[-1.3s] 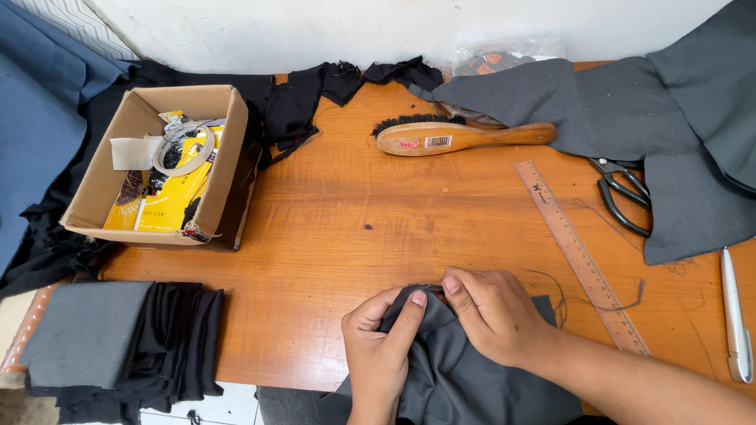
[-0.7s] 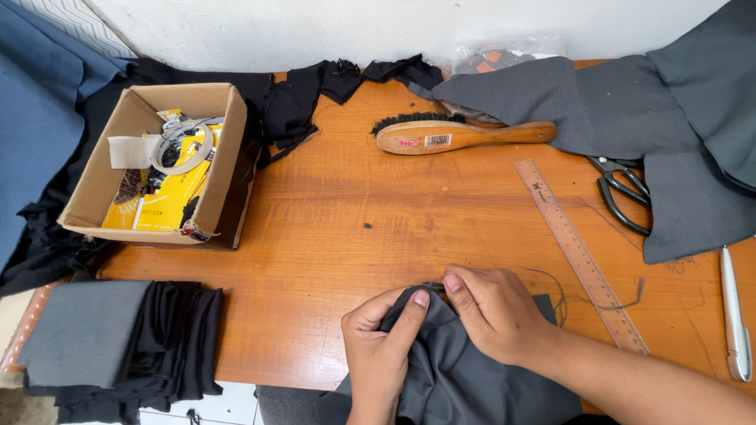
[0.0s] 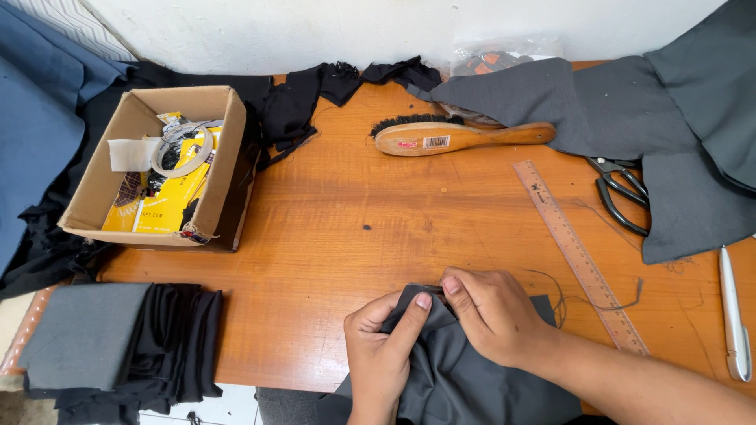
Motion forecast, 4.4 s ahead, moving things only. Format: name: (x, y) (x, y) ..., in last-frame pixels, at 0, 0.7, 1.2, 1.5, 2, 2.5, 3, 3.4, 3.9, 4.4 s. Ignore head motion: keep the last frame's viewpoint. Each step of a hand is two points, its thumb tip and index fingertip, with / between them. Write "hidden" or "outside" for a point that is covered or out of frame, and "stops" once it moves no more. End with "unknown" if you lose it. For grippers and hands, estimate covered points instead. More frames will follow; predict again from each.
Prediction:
left hand: (427, 297)/(437, 301) (432, 299)/(429, 325) (430, 297)/(437, 306) (432, 297)/(441, 300) (434, 298)/(441, 305) (437, 302)/(442, 310) (439, 303)/(444, 311) (441, 306)/(441, 319) (444, 306)/(449, 312) (446, 307)/(452, 303)

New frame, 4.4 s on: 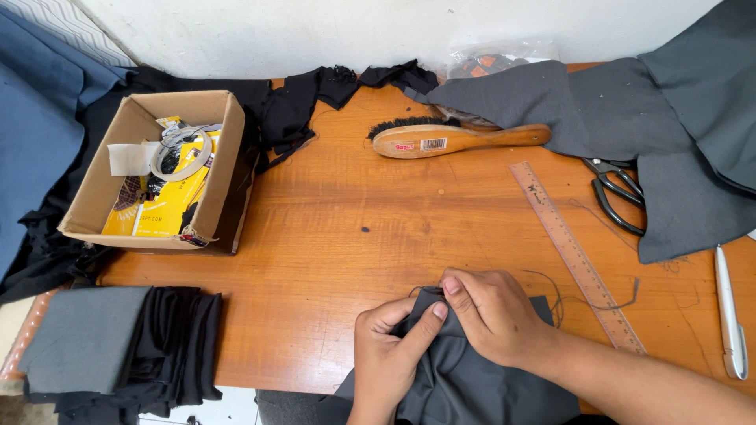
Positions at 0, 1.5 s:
left hand: (443, 308)/(449, 304) (438, 306)/(441, 318)
right hand: (446, 281)/(464, 308) (456, 263)/(469, 296)

